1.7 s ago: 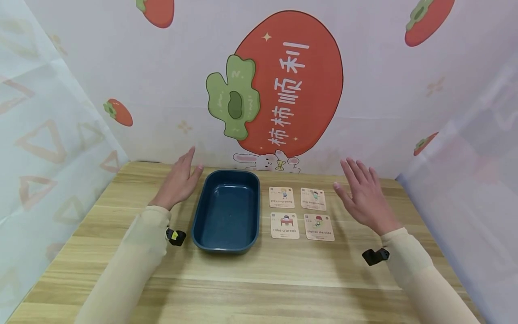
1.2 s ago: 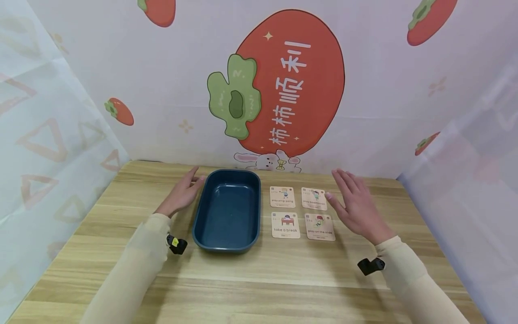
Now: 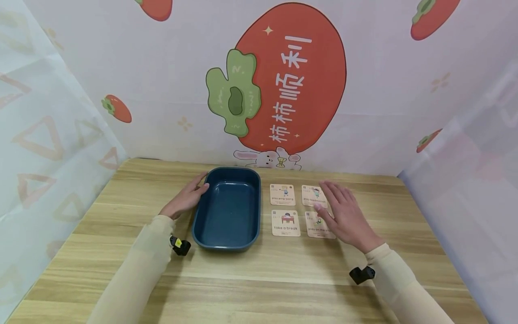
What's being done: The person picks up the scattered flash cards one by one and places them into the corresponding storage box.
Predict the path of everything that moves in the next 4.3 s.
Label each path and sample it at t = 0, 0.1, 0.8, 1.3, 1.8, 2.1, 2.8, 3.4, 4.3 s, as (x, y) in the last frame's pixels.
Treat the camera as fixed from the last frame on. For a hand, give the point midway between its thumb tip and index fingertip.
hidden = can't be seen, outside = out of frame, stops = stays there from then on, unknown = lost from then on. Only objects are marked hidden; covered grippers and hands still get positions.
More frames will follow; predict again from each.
right hand: (319, 195) (318, 195) (302, 209) (294, 216) (305, 218) (316, 219) (327, 225) (327, 226) (333, 221)

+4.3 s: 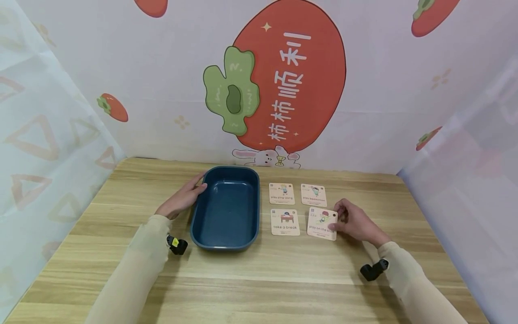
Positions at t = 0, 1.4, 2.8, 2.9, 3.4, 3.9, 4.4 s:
flash card with a red-haired child: (322, 223) (315, 210) (270, 196) (268, 195) (254, 193) (245, 196) (245, 200)
right hand: (333, 220) (331, 206) (286, 193) (283, 192) (269, 189) (259, 191) (258, 195)

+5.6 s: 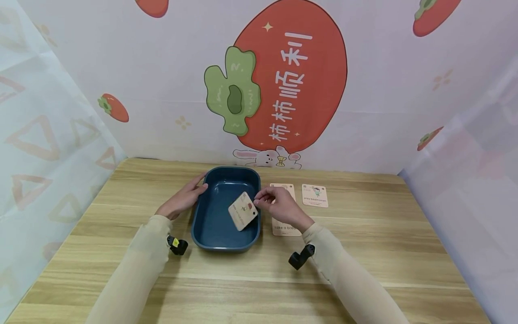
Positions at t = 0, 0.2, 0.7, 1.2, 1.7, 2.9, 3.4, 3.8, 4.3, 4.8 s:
right hand: (255, 203) (256, 202) (260, 201) (273, 205) (287, 211) (292, 224) stops

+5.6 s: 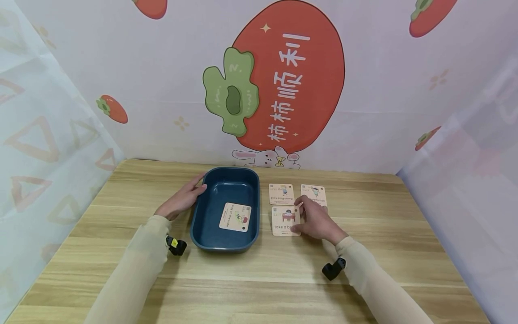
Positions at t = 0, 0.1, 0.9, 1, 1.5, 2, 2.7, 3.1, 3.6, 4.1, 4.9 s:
"take a break" flash card: (286, 221) (286, 221) (285, 218) (285, 217) (286, 210) (287, 198) (277, 188) (267, 186) (254, 189) (248, 195) (248, 201)
right hand: (293, 217) (293, 217) (297, 212) (298, 212) (300, 207) (301, 198) (293, 190) (283, 187) (270, 190) (264, 195) (261, 200)

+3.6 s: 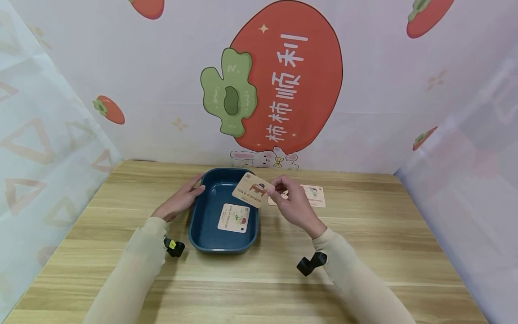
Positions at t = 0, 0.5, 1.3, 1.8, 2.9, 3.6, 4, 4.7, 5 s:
"take a break" flash card: (253, 190) (247, 196) (246, 202) (246, 209) (244, 210) (241, 213) (231, 221) stops
right hand: (268, 190) (262, 195) (259, 201) (256, 207) (254, 209) (252, 211) (251, 213) (259, 209) (265, 209)

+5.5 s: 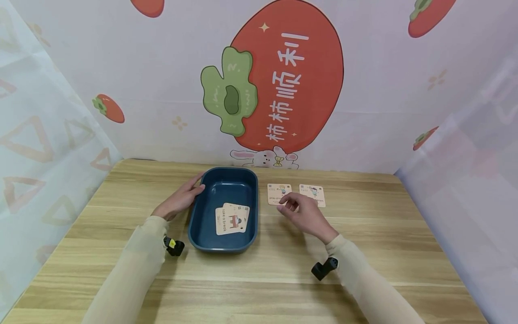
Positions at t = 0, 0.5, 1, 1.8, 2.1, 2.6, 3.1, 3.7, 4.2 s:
right hand: (279, 208) (294, 205) (310, 202) (315, 197) (314, 195) (315, 197) (315, 199) (317, 199) (321, 199)

